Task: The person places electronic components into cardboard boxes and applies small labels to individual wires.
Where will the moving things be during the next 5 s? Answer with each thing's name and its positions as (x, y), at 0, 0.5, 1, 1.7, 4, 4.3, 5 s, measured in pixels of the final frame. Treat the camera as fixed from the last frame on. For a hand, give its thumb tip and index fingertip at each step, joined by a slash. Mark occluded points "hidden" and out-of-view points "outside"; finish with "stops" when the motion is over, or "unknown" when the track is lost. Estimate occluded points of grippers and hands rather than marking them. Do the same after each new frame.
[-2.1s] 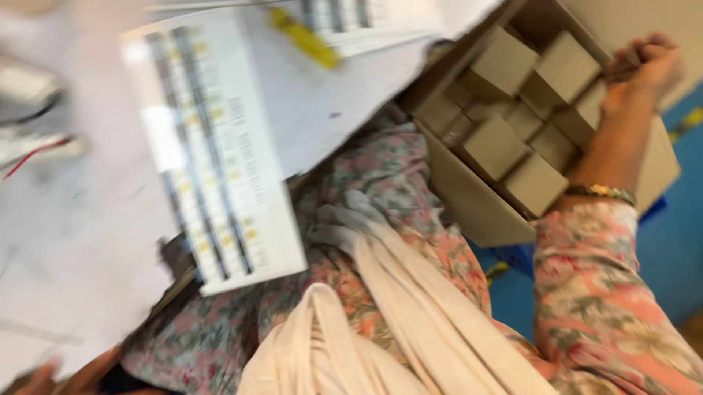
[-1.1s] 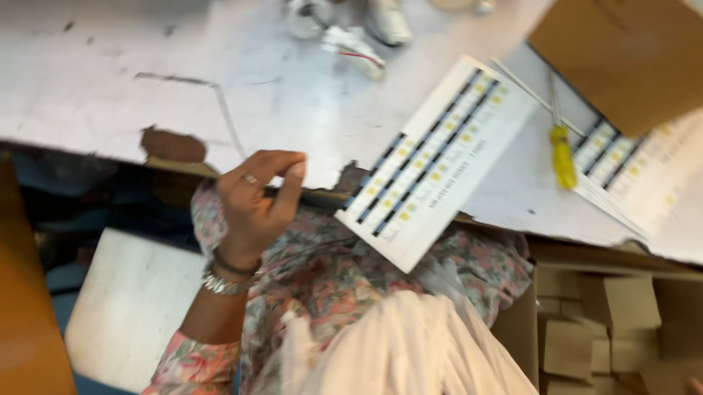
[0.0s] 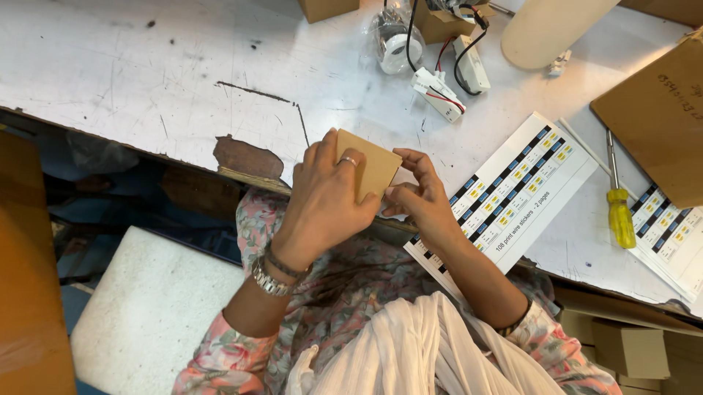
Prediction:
small brown cardboard box: (366, 170) (364, 179) (357, 190) (326, 163) (283, 37) (266, 48) (325, 78)
bagged spotlight wired to white driver: hidden hidden hidden hidden (288, 40) (283, 64) (339, 89)
left hand: (373, 197)/(355, 154) (376, 197)/(353, 155) (364, 188)/(348, 140) (375, 196)/(368, 162) (300, 93)/(271, 27) (258, 99)/(266, 48) (322, 128)/(317, 73)
right hand: (393, 191)/(396, 153) (372, 193)/(372, 161) (369, 185)/(366, 154) (365, 195)/(359, 158) unknown

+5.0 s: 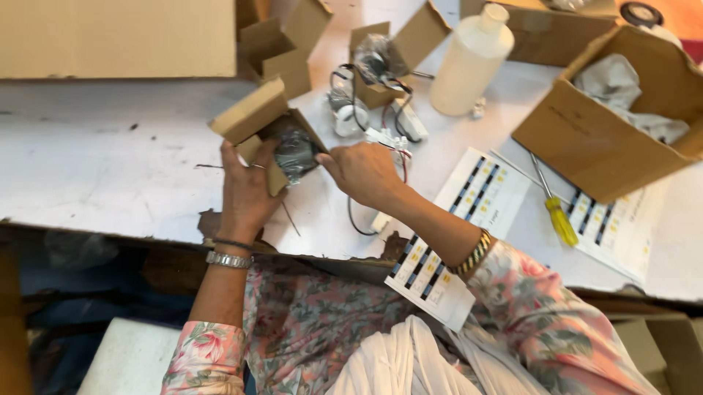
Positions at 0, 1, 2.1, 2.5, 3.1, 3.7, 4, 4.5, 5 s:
small brown cardboard box: (275, 143) (260, 139) stops
bagged spotlight wired to white driver: (294, 151) (329, 170) (311, 180) stops
sheet of wire stickers: (461, 225) (461, 225) (451, 226) (445, 235) (443, 245) (437, 245) (439, 254) (440, 252) (438, 248)
left hand: (282, 185)/(271, 140) (272, 180)/(262, 168) (420, 225)/(409, 189) (413, 222)/(414, 191) (413, 219)/(419, 201) (418, 224)/(421, 210) (415, 228)/(425, 213) (414, 229)/(425, 213) (416, 238)/(424, 216)
right hand: (318, 158)/(340, 171) (350, 217)/(350, 209) (425, 240)/(424, 219) (419, 240)/(423, 232) (424, 242)/(423, 226) (422, 243)/(424, 234) (422, 245)/(426, 231) (427, 248)/(429, 244) (426, 246)/(430, 241)

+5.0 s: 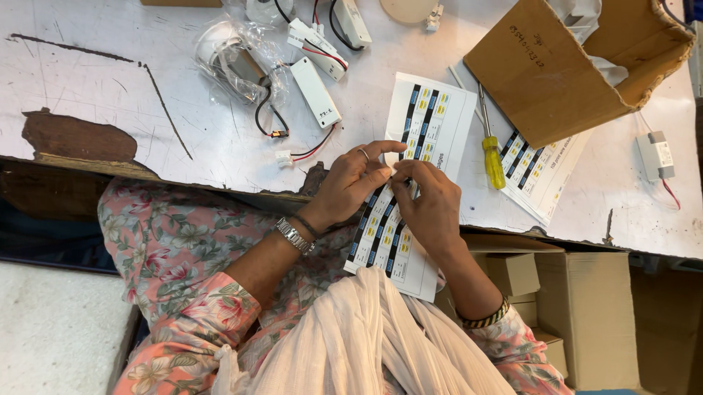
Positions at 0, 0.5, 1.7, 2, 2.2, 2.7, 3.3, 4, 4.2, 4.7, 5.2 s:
bagged spotlight wired to white driver: (248, 72) (248, 72) (306, 76) (299, 89) (291, 80) (263, 85) (273, 84) (288, 102) (306, 103) (316, 79) (339, 80)
sheet of wire stickers: (412, 187) (420, 181) (442, 157) stops
small printed wire label: (392, 162) (394, 162) (372, 110) (365, 93) (382, 96) (359, 85) (326, 166) (344, 148) (334, 154) (342, 149) (358, 136)
left hand: (388, 172)/(402, 145) (389, 161)/(395, 142) (282, 134)/(285, 125) (293, 125)/(315, 128) (295, 117)/(312, 108) (278, 136)/(286, 121) (271, 157)/(282, 137) (295, 158)/(292, 131) (314, 164)/(311, 140) (315, 103)/(314, 87) (342, 133)/(343, 120)
right hand: (395, 181)/(401, 175) (387, 186)/(393, 184) (307, 152)/(322, 78) (323, 171)/(375, 113) (332, 178)/(392, 124) (323, 168)/(370, 111) (334, 143)/(334, 146) (363, 147)/(353, 141) (355, 144)/(350, 148) (360, 152)/(366, 150) (377, 127)/(373, 133)

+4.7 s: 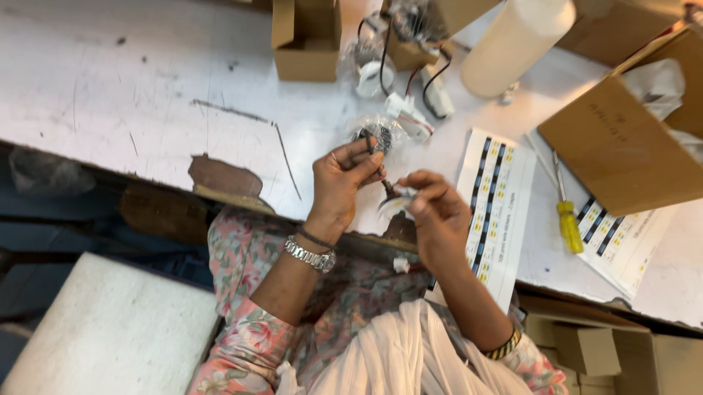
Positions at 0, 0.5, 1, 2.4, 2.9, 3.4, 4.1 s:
bagged spotlight wired to white driver: (377, 137) (398, 137) (391, 144) (387, 165) stops
small printed wire label: (398, 199) (411, 189) (405, 215) (395, 220) (397, 217) stops
left hand: (378, 159)/(378, 146) (398, 185)/(399, 174) (379, 191)/(393, 191) (386, 217)/(398, 209) (392, 218)/(392, 208) (391, 215)/(397, 217) (396, 212)/(396, 217)
right hand: (413, 202)/(419, 200) (429, 182)/(425, 187) (424, 210)/(426, 211) (407, 211)/(413, 215) stops

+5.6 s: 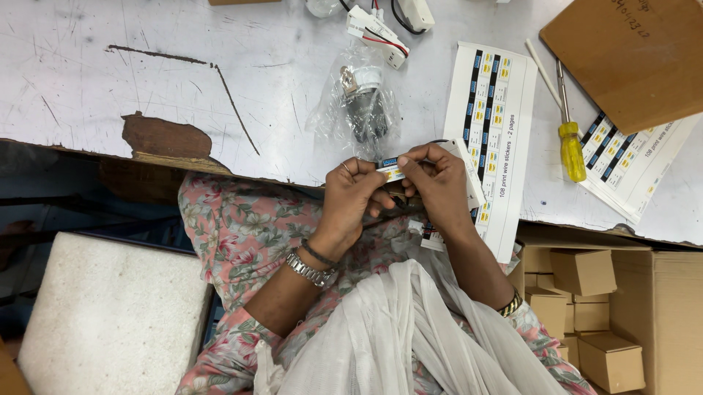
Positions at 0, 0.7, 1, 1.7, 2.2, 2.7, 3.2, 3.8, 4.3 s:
small brown cardboard box: (583, 271) (583, 271) (583, 271) (583, 271) (583, 271) (613, 272) (702, 272) (372, 161) (369, 151)
bagged spotlight wired to white driver: (367, 110) (367, 107) (368, 100) (362, 8) outside stops
left hand: (381, 172)/(380, 173) (387, 171)/(381, 170) (384, 154)/(384, 156) outside outside (377, 85)/(376, 84) (472, 225)/(485, 162) (363, 168)/(363, 133) (378, 190)/(382, 127)
right hand: (401, 160)/(402, 161) (397, 162)/(407, 132) (401, 165)/(427, 117) (462, 179)/(480, 145) (697, 300)/outside (567, 272)/(636, 264) (650, 287)/outside (420, 168)/(436, 115) (391, 165)/(380, 127)

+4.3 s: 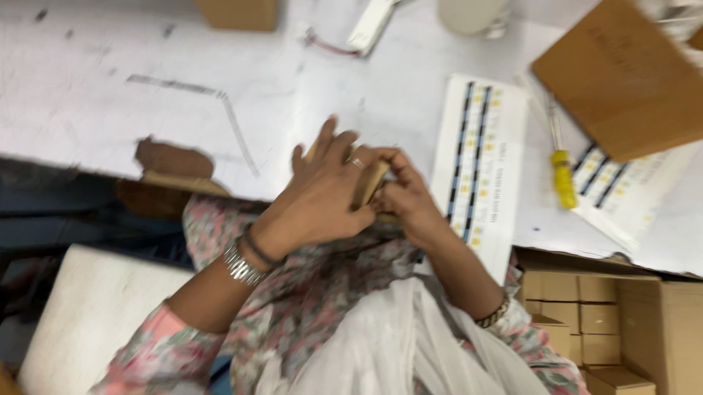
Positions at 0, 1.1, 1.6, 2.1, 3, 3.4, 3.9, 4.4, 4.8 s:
small brown cardboard box: (357, 176) (328, 175) (333, 180) (335, 169) (338, 173) (301, 124) (168, 60) stops
bagged spotlight wired to white driver: hidden hidden (360, 197) (372, 184) (377, 160) (505, 77) (389, 121) (400, 154) (403, 163)
left hand: (367, 212)/(370, 154) (364, 183)/(353, 154) (374, 232)/(357, 189) (384, 244)/(358, 178) (380, 218)/(333, 186) (335, 171)/(292, 127) (406, 183)/(364, 86) (384, 187)/(376, 146) (332, 145)/(341, 115)
right hand: (380, 189)/(370, 154) (350, 209)/(352, 167) (391, 163)/(375, 120) (388, 162)/(370, 160) (437, 112)/(416, 90) outside (441, 66)/(419, 51) (493, 137)/(471, 120) (434, 193)/(420, 178)

